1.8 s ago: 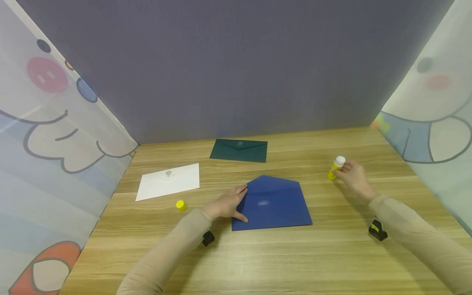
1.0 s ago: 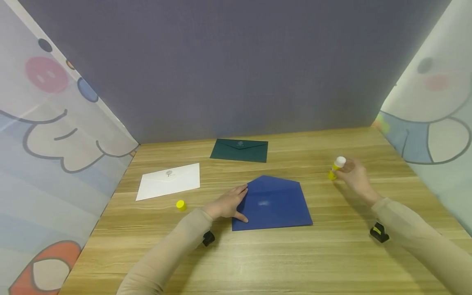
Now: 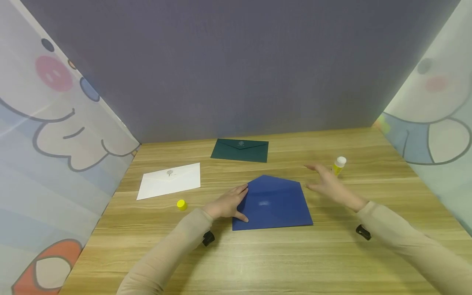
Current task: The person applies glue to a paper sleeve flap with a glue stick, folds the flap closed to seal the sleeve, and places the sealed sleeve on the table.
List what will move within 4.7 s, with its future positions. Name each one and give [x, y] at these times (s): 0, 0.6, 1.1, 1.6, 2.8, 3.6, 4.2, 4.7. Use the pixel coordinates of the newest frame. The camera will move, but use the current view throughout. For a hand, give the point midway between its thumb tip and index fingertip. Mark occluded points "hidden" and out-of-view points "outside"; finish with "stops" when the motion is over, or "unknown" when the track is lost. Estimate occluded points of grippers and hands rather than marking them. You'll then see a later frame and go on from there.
right hand: [310, 176] [296, 191] [294, 192] [293, 193] [297, 202] [298, 207] [297, 207] [278, 211]

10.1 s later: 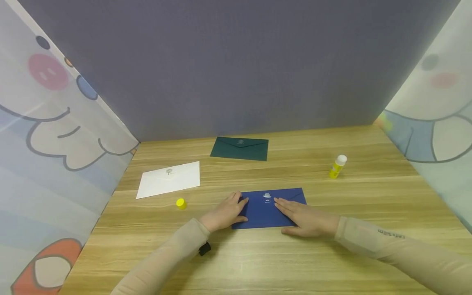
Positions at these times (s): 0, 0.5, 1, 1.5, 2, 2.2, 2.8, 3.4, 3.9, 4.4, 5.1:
blue paper envelope: [271, 207] [271, 207] [270, 207] [271, 208] [269, 206] [269, 205] [269, 201] [271, 200] [282, 196] [282, 177] [281, 160]
left hand: [248, 213] [247, 213] [240, 203] [230, 197] [233, 198] [231, 197] [230, 200] [231, 197] [237, 193] [241, 179] [247, 158]

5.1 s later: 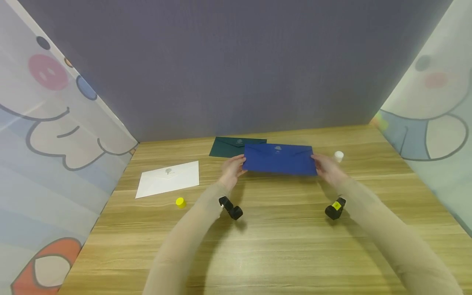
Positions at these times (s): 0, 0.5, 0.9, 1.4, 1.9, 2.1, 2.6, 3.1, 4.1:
blue paper envelope: [279, 159] [280, 153] [285, 150] [295, 152] [300, 154] stops
yellow glue stick: [338, 159] [335, 161] [337, 161] [346, 163] stops
left hand: [245, 157] [249, 152] [254, 149] [266, 153] [272, 157] [271, 158] stops
right hand: [316, 155] [316, 151] [320, 149] [332, 150] [336, 148] [333, 150] [328, 159] [323, 159] unknown

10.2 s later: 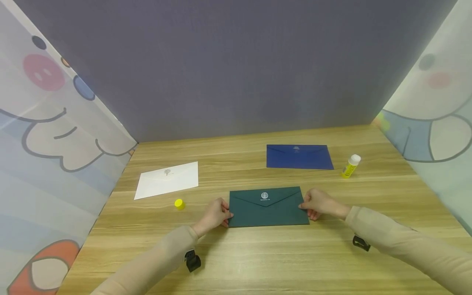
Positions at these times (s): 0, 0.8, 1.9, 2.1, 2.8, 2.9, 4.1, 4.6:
left hand: [229, 217] [235, 217] [236, 210] [237, 209] stops
right hand: [305, 213] [300, 211] [294, 205] [295, 204] [294, 200] [294, 200] [293, 199] [304, 185]

